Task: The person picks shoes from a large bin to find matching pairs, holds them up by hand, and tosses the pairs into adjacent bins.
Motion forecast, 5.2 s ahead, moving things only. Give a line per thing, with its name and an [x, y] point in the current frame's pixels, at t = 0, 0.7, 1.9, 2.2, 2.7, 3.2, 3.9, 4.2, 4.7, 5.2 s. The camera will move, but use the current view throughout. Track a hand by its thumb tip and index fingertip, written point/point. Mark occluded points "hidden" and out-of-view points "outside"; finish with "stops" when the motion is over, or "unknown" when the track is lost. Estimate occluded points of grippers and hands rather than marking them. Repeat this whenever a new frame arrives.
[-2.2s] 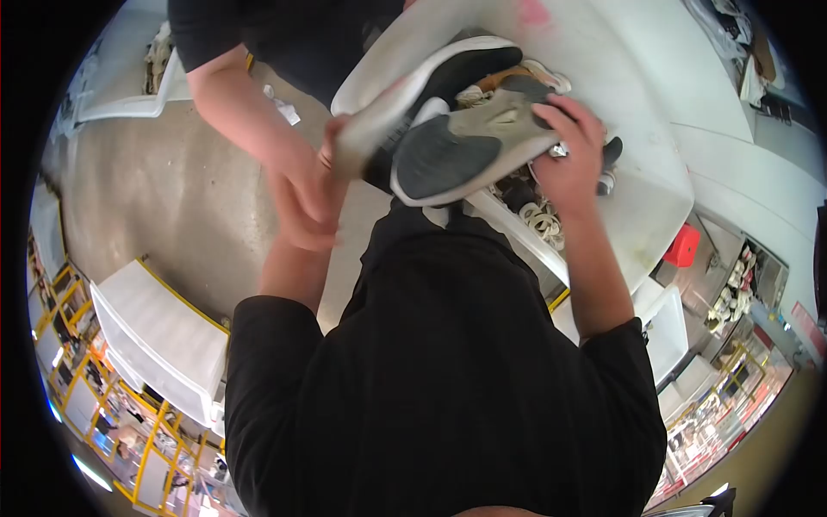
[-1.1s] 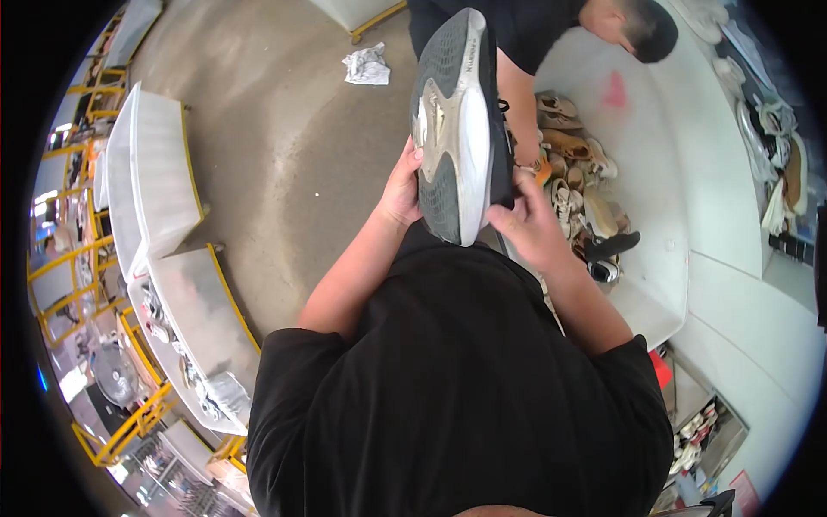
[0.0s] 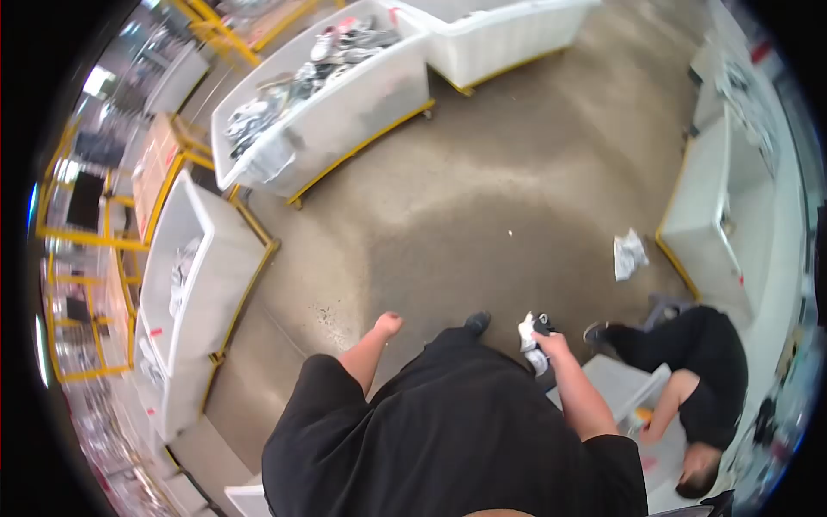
black sneaker with white and grey sole: [539, 344] [323, 34] hidden hidden hidden hidden hidden hidden hidden hidden
black sneaker with white and grey sole: [529, 339] [284, 43] hidden hidden hidden hidden hidden hidden hidden hidden
grey striped running shoe: hidden hidden [573, 428] [573, 428] [573, 428] [577, 427] [562, 441] [572, 467] [578, 462] [621, 424]
left hand: [403, 319]/[398, 316] [399, 328]/[395, 326] [599, 445]/[599, 438] [616, 450]/[619, 445] [632, 432]/[631, 427] [632, 431]/[631, 429] [633, 432]/[634, 431] [630, 434]/[631, 429] [590, 473]/[587, 468] [633, 429]/[629, 423]
right hand: [532, 334]/[535, 336] [439, 204]/[436, 182] [540, 487]/[536, 487] [542, 487]/[535, 487] [538, 485]/[533, 485] [575, 437]/[575, 440] [575, 446]/[576, 439] [579, 479]/[579, 473] [578, 479]/[583, 473] [598, 455]/[600, 453]

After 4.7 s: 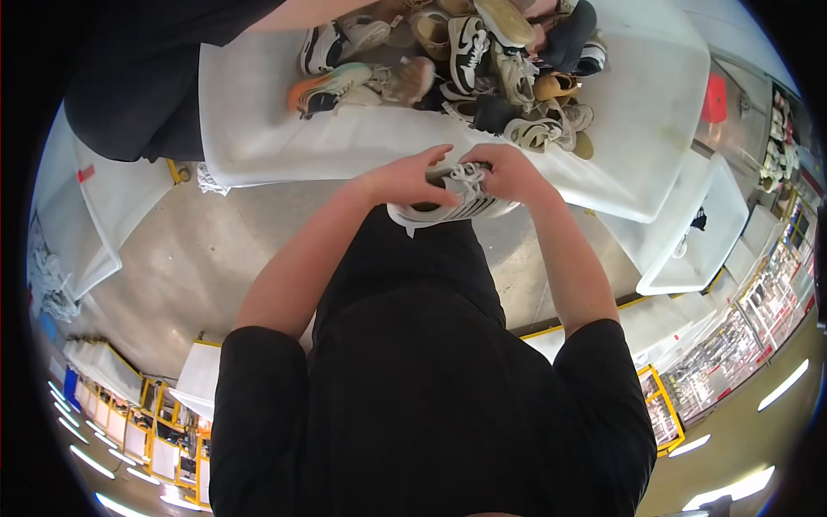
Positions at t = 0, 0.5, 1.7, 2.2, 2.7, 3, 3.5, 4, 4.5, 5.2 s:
grey striped running shoe: [448, 198] [330, 172] [283, 145] [284, 136] [303, 107] [296, 106] [522, 186] [725, 290] hidden hidden
grey striped running shoe: hidden [391, 51] [433, 90] [618, 264] [701, 240] [685, 194] [503, 251] [742, 290] [742, 290] hidden
left hand: [450, 200]/[447, 150] [310, 191]/[312, 181] [220, 183]/[288, 139] [158, 267]/[254, 186] [227, 287]/[267, 215] [352, 366]/[163, 292] [371, 174]/[366, 133] [354, 155]/[358, 151] unknown
right hand: [480, 173]/[461, 165] [409, 68]/[404, 60] [493, 159]/[473, 121] [573, 387]/[610, 361] [550, 406]/[561, 411] [414, 395]/[471, 406] [536, 234]/[527, 225] [728, 330]/[725, 329] [503, 212]/[509, 199] [156, 159]/[155, 123]

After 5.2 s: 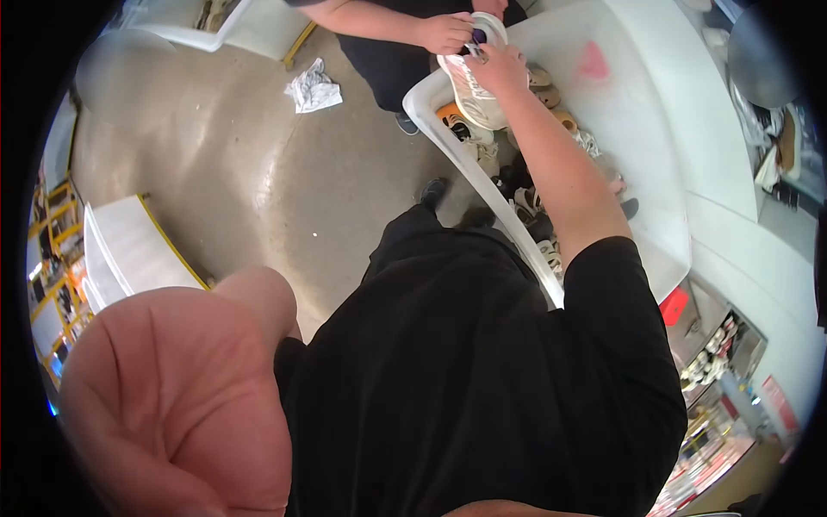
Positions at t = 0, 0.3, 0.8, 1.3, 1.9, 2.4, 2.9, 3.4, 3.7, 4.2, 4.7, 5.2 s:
cream and pink running shoe: [470, 88] [461, 85] [486, 95] [572, 237] [653, 406] [633, 472] [652, 477] [665, 456] [676, 407] [665, 338] [617, 378] [627, 427]
cream and pink running shoe: [492, 52] [492, 49] [500, 128] [587, 246] [647, 325] [657, 392] [672, 424] [682, 386] [696, 353] [668, 329] [611, 381] [622, 429]
right hand: [468, 60]/[483, 47] [461, 48]/[485, 49] [509, 112]/[505, 103] [539, 243]/[567, 221] [618, 292]/[614, 263] [646, 352]/[660, 311] [607, 379]/[665, 340] [597, 363]/[662, 314] [618, 355]/[658, 293] [629, 326]/[647, 297] [606, 377]/[603, 367] [623, 394]/[622, 388]

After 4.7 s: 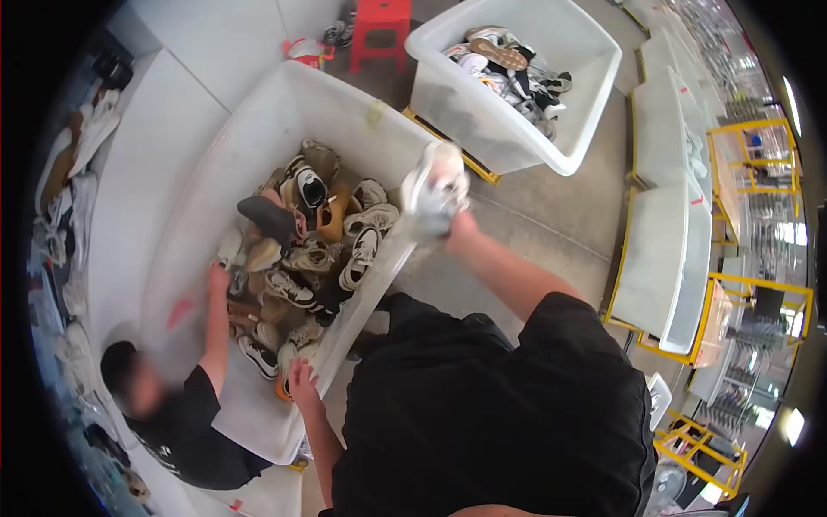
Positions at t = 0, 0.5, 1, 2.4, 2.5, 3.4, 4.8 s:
cream and pink running shoe: [433, 191] [549, 77] hidden hidden hidden hidden hidden
cream and pink running shoe: [448, 187] [555, 87] hidden hidden hidden hidden hidden
pale mint sneaker: [231, 246] [231, 246] [231, 246] [277, 312] [277, 325] [216, 376] [254, 385]
pale mint sneaker: hidden hidden hidden [200, 291] [200, 291] hidden [221, 419]
left hand: [303, 366]/[298, 358] [304, 375]/[298, 367] [300, 405]/[295, 401] [266, 371]/[263, 365] [260, 361]/[261, 355] [255, 393]/[257, 375] [213, 440]/[204, 433]
right hand: [447, 192]/[438, 194] [483, 118]/[475, 119] [344, 324]/[347, 312] [294, 298]/[300, 295] [286, 302]/[292, 298] [231, 369]/[231, 348] [286, 382]/[272, 385]

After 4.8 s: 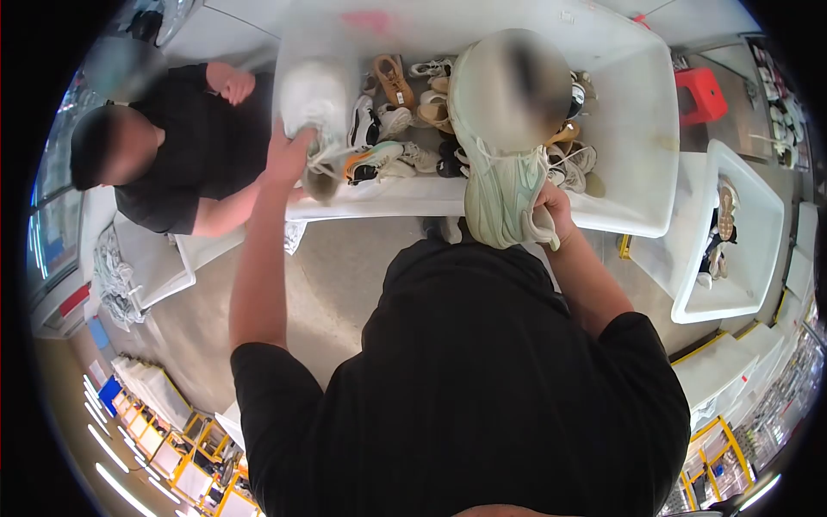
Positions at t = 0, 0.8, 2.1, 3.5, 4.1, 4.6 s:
pale mint sneaker: [504, 162] [493, 172] [595, 271] hidden hidden hidden
pale mint sneaker: [317, 123] [413, 156] [581, 244] hidden hidden hidden
white sneaker with black and red accents: hidden hidden [374, 130] [253, 205] [284, 225] [320, 216]
white sneaker with black and red accents: hidden hidden [373, 108] [289, 184] [314, 207] [373, 193]
left hand: [310, 127]/[302, 110] [358, 221]/[339, 166] [423, 226]/[424, 204] [307, 208]/[286, 215] [303, 222]/[305, 213] [346, 222]/[342, 213]
right hand: [533, 202]/[509, 183] [444, 283]/[502, 193] [606, 273]/[584, 252] [251, 169]/[255, 156] [338, 207]/[334, 209] [396, 219]/[404, 193]

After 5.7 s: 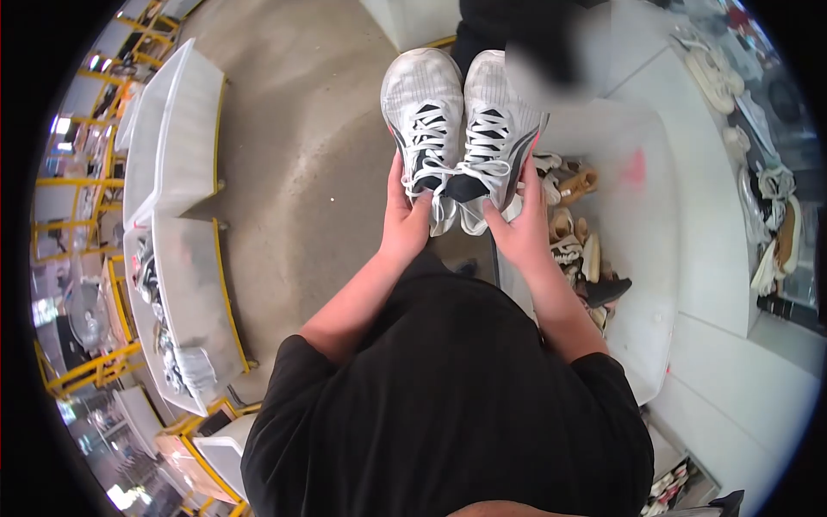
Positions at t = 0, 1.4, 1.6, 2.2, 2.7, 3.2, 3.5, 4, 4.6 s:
white sneaker with black and red accents: [423, 129] [409, 193] [405, 233] [141, 345] hidden hidden hidden hidden hidden
white sneaker with black and red accents: [499, 132] [391, 217] [391, 251] [158, 359] hidden hidden hidden hidden hidden
left hand: [430, 193]/[401, 152] [422, 213]/[434, 201] [407, 231]/[424, 223] [191, 352]/[208, 339] [445, 211]/[438, 211] [553, 170]/[543, 173] [620, 135]/[602, 122] [619, 130]/[607, 115] [618, 129]/[604, 113]
right hand: [493, 202]/[529, 155] [484, 210]/[470, 186] [488, 208]/[473, 192] [489, 214]/[475, 201] [565, 205]/[561, 193] [639, 264]/[644, 264] [643, 250]/[640, 252] [640, 213]/[647, 211] [643, 223]/[642, 224]

